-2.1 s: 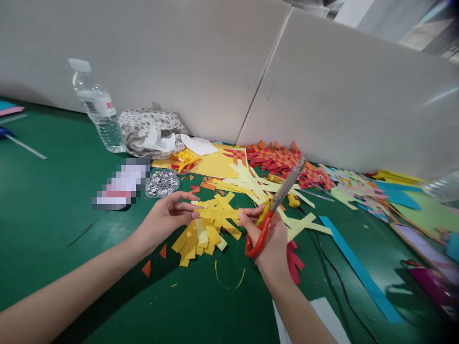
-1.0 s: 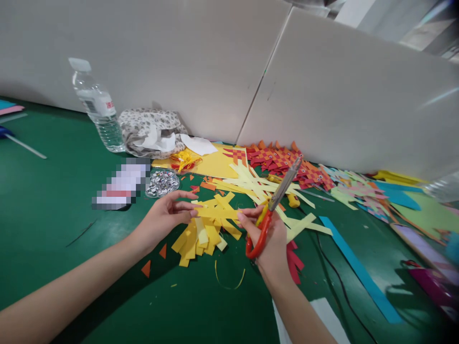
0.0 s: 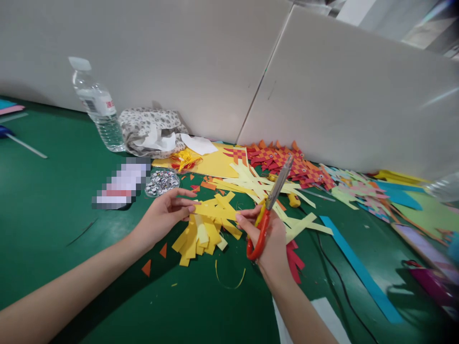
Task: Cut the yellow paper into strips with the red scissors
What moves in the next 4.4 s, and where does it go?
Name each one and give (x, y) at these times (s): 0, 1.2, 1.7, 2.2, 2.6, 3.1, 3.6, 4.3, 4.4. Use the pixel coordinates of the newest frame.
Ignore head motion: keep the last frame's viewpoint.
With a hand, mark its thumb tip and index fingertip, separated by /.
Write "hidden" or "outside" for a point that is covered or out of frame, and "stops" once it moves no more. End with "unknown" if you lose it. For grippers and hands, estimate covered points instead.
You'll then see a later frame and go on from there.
red and yellow scissors: (269, 206) (275, 205) (267, 209) (257, 210) (255, 213) (226, 221) (218, 227) stops
yellow paper strip: (216, 212) (220, 219) (228, 219) (224, 225) (224, 229) (188, 183) (178, 184) (183, 186) (182, 186)
left hand: (198, 206)/(195, 198) (203, 221)/(200, 212) (211, 228)/(206, 219) (215, 247)/(211, 231) (216, 249)/(211, 250) (198, 207)/(195, 208) (195, 205)/(192, 204) (196, 206)/(194, 209) (196, 206)/(194, 209)
right hand: (237, 215)/(253, 213) (242, 208)/(256, 211) (233, 215)/(249, 215) (228, 221)/(243, 219) (225, 224)/(242, 222) (216, 237)/(230, 226) (210, 242)/(223, 227) (209, 242)/(228, 238) (209, 242)/(229, 240)

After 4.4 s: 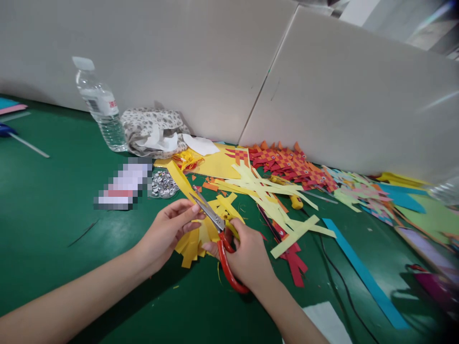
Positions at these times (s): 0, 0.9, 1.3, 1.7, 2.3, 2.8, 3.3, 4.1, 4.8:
yellow paper strip: (185, 187) (188, 187) (185, 189) (187, 192) (190, 196) (193, 199) (199, 204) stops
left hand: (199, 207)/(196, 210) (195, 200)/(192, 200) (196, 204)/(195, 202) (199, 206)/(196, 206) (201, 209)/(198, 209) (203, 213)/(202, 212) (209, 217)/(205, 220) stops

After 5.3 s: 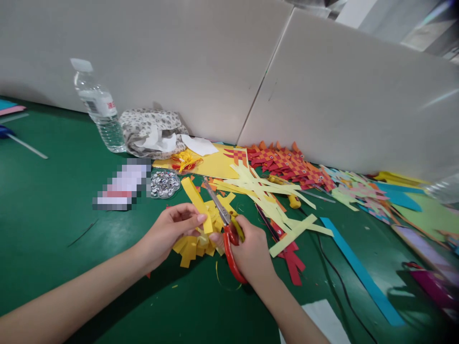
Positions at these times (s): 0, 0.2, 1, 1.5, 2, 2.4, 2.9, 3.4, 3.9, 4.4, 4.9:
red and yellow scissors: (228, 224) (234, 220) (227, 223) (227, 224) (238, 219) (257, 213) (282, 207) (278, 208) (255, 220) (247, 218) (261, 212)
yellow paper strip: hidden hidden hidden hidden hidden (232, 176) (225, 218) (219, 205) (225, 212) (223, 217) (228, 219)
left hand: (207, 216)/(201, 218) (204, 213)/(199, 215) (203, 213)/(198, 209) (197, 209)/(195, 204) (228, 186)/(230, 182) (222, 175)/(224, 173) (209, 217)/(211, 218) (197, 207)/(199, 208) (212, 219)/(213, 226) (217, 229)/(210, 224) (216, 234)/(207, 228)
right hand: (216, 234)/(237, 239) (222, 228)/(241, 235) (219, 234)/(231, 232) (219, 234)/(232, 231) (226, 226)/(241, 232) (238, 217)/(247, 225) (260, 204)/(255, 206) (248, 214)/(259, 213) (241, 222)/(232, 226) (218, 230)/(235, 225) (232, 218)/(246, 219)

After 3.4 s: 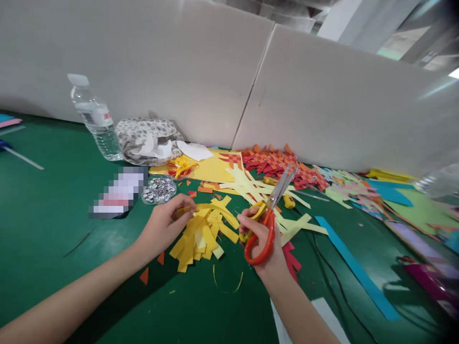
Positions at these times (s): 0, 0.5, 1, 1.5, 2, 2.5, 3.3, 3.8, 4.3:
red and yellow scissors: (270, 207) (247, 220) (240, 219) (253, 212) (264, 212) (265, 212) (262, 211) stops
yellow paper strip: (214, 207) (218, 214) (218, 219) (222, 221) (228, 223) (225, 218) (217, 212) (215, 214) (213, 211)
left hand: (192, 210)/(194, 211) (207, 222)/(208, 229) (212, 231)/(205, 227) (211, 236)/(202, 231) (213, 247)/(202, 229) (209, 230)/(199, 219) (197, 213)/(197, 210) (198, 212)/(197, 211) (198, 212)/(196, 207)
right hand: (241, 215)/(252, 213) (232, 222)/(225, 227) (213, 232)/(229, 227) (225, 219)/(240, 220) (234, 216)/(247, 216) (233, 216)/(248, 216) (234, 216)/(247, 216) (230, 218)/(243, 218) (232, 215)/(243, 215)

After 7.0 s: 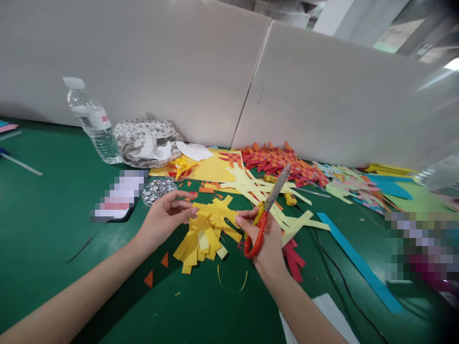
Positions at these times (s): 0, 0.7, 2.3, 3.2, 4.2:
red and yellow scissors: (266, 208) (258, 210) (264, 224) (256, 225) (291, 206)
bunch of pale yellow paper strips: (252, 188) (252, 188) (272, 194) (227, 197) (243, 203)
left hand: (202, 208)/(193, 200) (194, 204)/(188, 196) (248, 193)/(261, 186) (207, 202)/(215, 182) unknown
right hand: (237, 216)/(250, 215) (230, 221)/(244, 217) (252, 220)/(244, 243) (244, 223)/(238, 246) (281, 222)/(280, 223)

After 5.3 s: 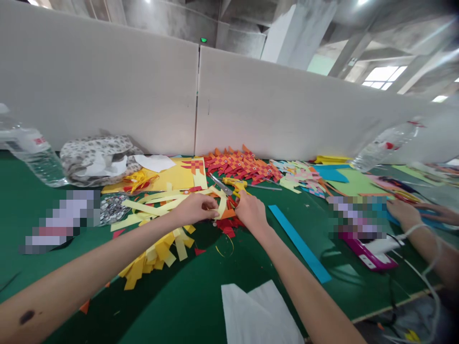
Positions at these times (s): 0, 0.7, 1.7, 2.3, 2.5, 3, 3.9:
red and yellow scissors: (231, 193) (242, 193) (211, 175) (180, 194) (189, 194) (185, 198) (172, 210)
bunch of pale yellow paper strips: (159, 205) (174, 208) (165, 202) (152, 203) (153, 201) (148, 203) (148, 203)
crossed pale yellow paper strips: (219, 204) (197, 195) hidden hidden hidden hidden hidden
pale yellow paper strip: hidden hidden hidden hidden (151, 209) (148, 227) (153, 232)
left hand: (220, 213)/(216, 216) (186, 196)/(185, 197) (138, 217)/(143, 204) (133, 214)/(140, 201) (126, 210)/(141, 206) (149, 238)/(144, 240) (153, 237)/(155, 245)
right hand: (239, 203)/(239, 199) (250, 203)/(251, 203) (213, 188)/(216, 183) (168, 213)/(177, 209) (166, 211)/(184, 206) (159, 218)/(176, 213) (141, 234)/(167, 225)

